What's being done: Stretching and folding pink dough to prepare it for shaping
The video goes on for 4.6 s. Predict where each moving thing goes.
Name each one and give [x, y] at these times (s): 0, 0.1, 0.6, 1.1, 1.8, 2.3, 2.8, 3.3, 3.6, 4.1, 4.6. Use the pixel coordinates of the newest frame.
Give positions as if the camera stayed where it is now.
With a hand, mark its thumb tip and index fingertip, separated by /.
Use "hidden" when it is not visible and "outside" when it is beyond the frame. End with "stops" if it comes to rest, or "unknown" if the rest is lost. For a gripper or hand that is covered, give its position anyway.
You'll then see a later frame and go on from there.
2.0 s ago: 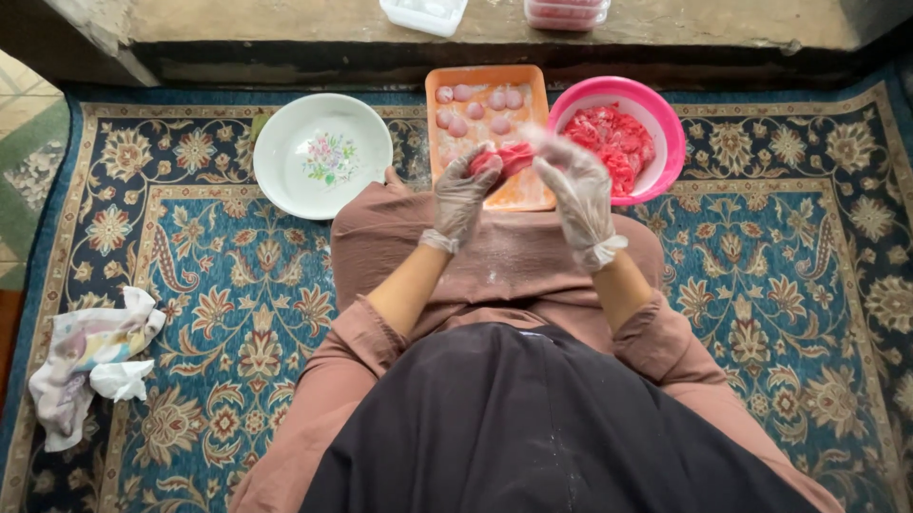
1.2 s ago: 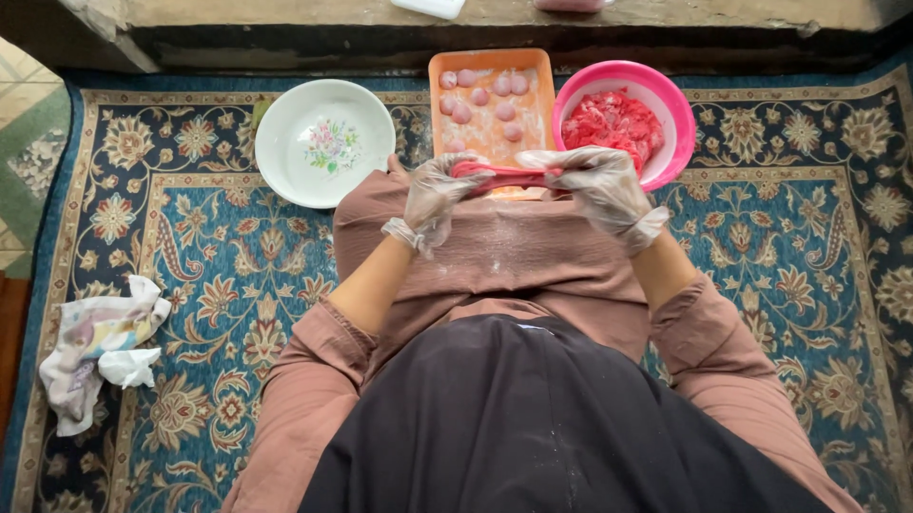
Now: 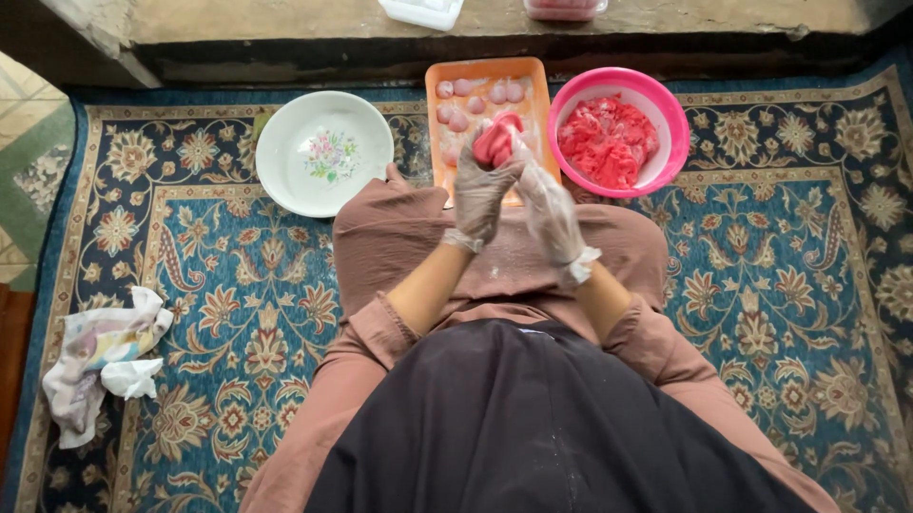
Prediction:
piece of pink dough: [495, 143] [494, 148] [512, 172] [513, 191] [521, 168] [515, 142] [503, 169] [500, 177] [501, 172] [517, 159] [503, 147]
left hand: [533, 163]/[491, 128] [527, 156]/[488, 126] [533, 181]/[507, 139] [518, 196]/[512, 171] [455, 153]/[474, 166] [474, 153]/[489, 136] [509, 163]/[499, 154] [501, 180]/[498, 161] [495, 178]/[491, 165] [455, 151]/[462, 146] [515, 165]/[487, 138]
right hand: [529, 176]/[520, 144] [534, 176]/[523, 154] [499, 194]/[505, 158] [528, 205]/[531, 189] [565, 164]/[574, 154] [579, 150]/[559, 129] [512, 177]/[544, 120] [507, 191]/[515, 169] [532, 185]/[534, 173] [563, 146]/[563, 144] [500, 161]/[507, 130]

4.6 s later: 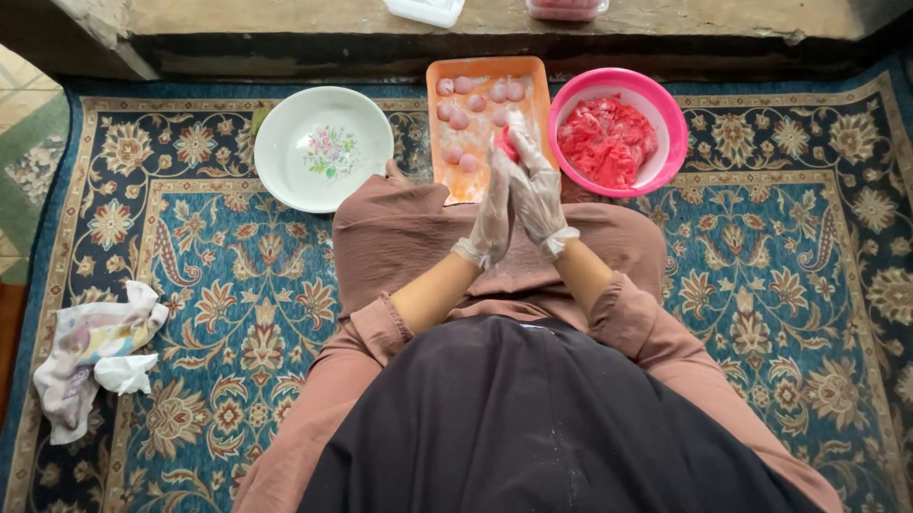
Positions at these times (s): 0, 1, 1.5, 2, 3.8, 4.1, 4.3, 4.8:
piece of pink dough: [505, 144] [521, 187] [528, 172] [525, 144] [523, 146] [515, 136] [509, 140] [513, 171]
left hand: [516, 162]/[489, 135] [512, 188]/[503, 171] [480, 160]/[478, 158] [483, 141]/[505, 126] [455, 152]/[464, 147] [478, 143]/[493, 128] [509, 149]/[508, 125] [530, 167]/[509, 141]
right hand: [501, 158]/[509, 127] [537, 200]/[534, 173] [566, 173]/[574, 151] [555, 133]/[551, 102] [581, 137]/[581, 140] [524, 139]/[548, 118] [511, 165]/[520, 128] [512, 186]/[514, 158]

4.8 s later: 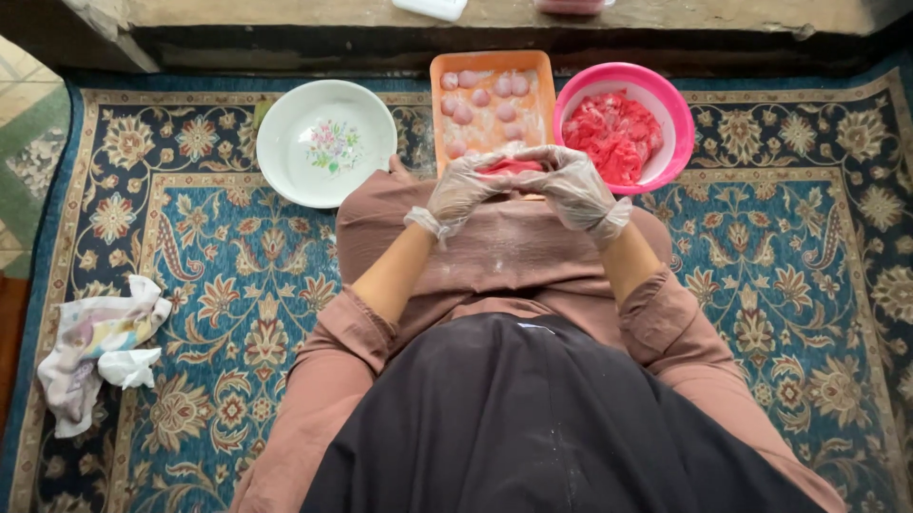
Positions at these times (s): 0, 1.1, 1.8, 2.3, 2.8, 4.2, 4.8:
piece of pink dough: [514, 168] [516, 149] [524, 172] [513, 177] [513, 183] [513, 167] [520, 169]
left hand: [532, 164]/[510, 138] [505, 139]/[513, 125] [536, 174]/[524, 137] [496, 148]/[522, 172] [526, 169]/[528, 152] [522, 170]/[508, 156] [495, 163]/[488, 153]
right hand: [513, 184]/[515, 155] [520, 154]/[526, 125] [514, 186]/[534, 143] [509, 172]/[510, 156] [522, 210]/[513, 207] [516, 174]/[518, 151] [561, 168]/[563, 156]

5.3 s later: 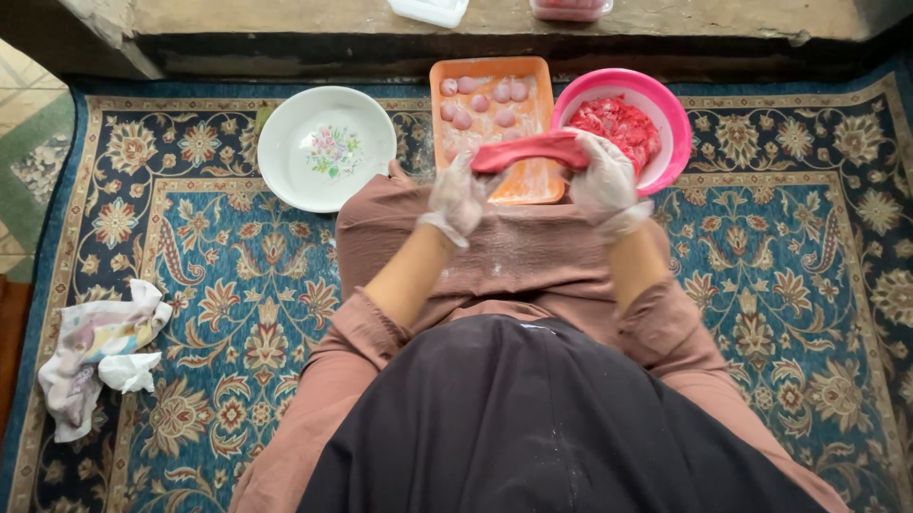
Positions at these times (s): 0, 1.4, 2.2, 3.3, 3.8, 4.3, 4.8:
piece of pink dough: [529, 150] [523, 180] [524, 176] [515, 177] [519, 174] [531, 152] [497, 156]
left hand: [480, 141]/[488, 145] [508, 171]/[504, 158] [508, 179]/[491, 168] [522, 173]/[507, 136] [502, 169]/[487, 140] [489, 147]/[482, 130] [520, 153]/[496, 133]
right hand: [576, 132]/[572, 139] [534, 175]/[541, 163] [544, 181]/[560, 161] [507, 188]/[514, 156] [550, 172]/[562, 155] [588, 127]/[577, 142] [516, 191]/[520, 146]

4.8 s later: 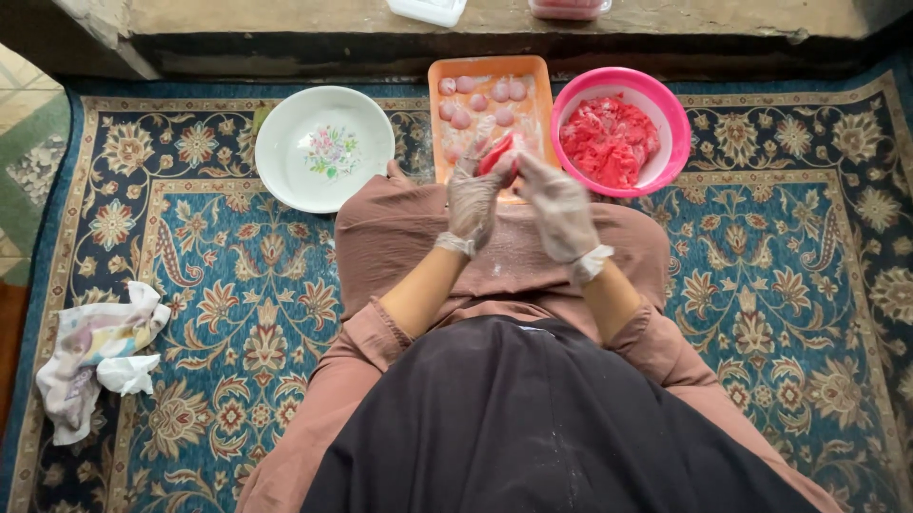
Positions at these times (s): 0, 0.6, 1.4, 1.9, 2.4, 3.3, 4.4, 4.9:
piece of pink dough: [496, 155] [518, 174] [529, 167] [523, 143] [493, 150] [510, 174] [518, 147] [508, 161]
left hand: [520, 152]/[496, 132] [546, 181]/[513, 150] [498, 147]/[501, 156] [453, 140]/[482, 139] [523, 150]/[507, 140] [500, 169]/[496, 160] [524, 159]/[512, 144] [512, 161]/[497, 140]
right hand: [516, 191]/[520, 145] [519, 175]/[536, 150] [563, 141]/[556, 130] [591, 140]/[570, 125] [522, 181]/[534, 156] [530, 176]/[543, 159] [541, 147]/[553, 110] [492, 181]/[531, 116]

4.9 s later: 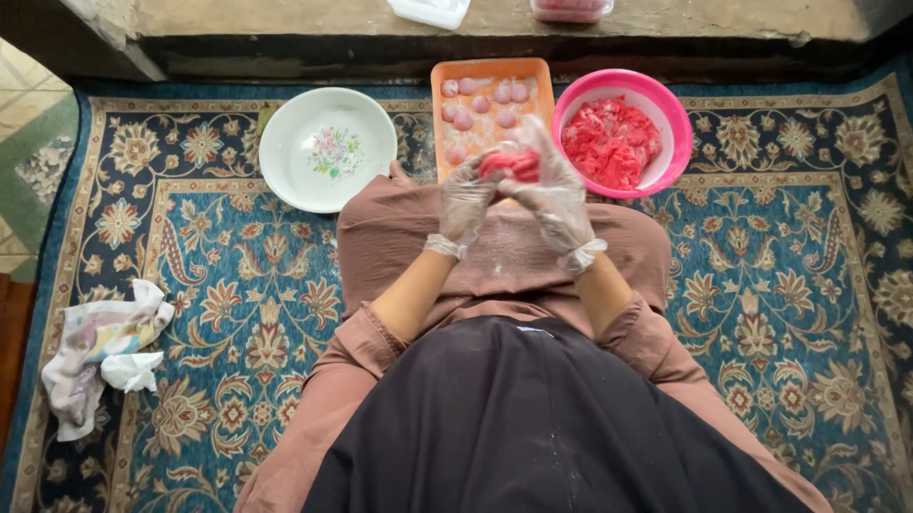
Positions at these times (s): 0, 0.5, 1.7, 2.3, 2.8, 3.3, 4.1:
piece of pink dough: [511, 165] [512, 174] [490, 158] [521, 185] [528, 194] [537, 181] [515, 145]
left hand: [514, 166]/[500, 145] [508, 169]/[503, 168] [514, 153]/[501, 144] [511, 179]/[514, 166] [513, 207]/[524, 189] [522, 180]/[510, 160] [502, 158]/[508, 129]
right hand: [494, 185]/[534, 121] [527, 184]/[540, 163] [530, 162]/[523, 135] [498, 195]/[517, 164] [537, 186]/[550, 184] [564, 178]/[581, 174] [552, 153]/[519, 155]

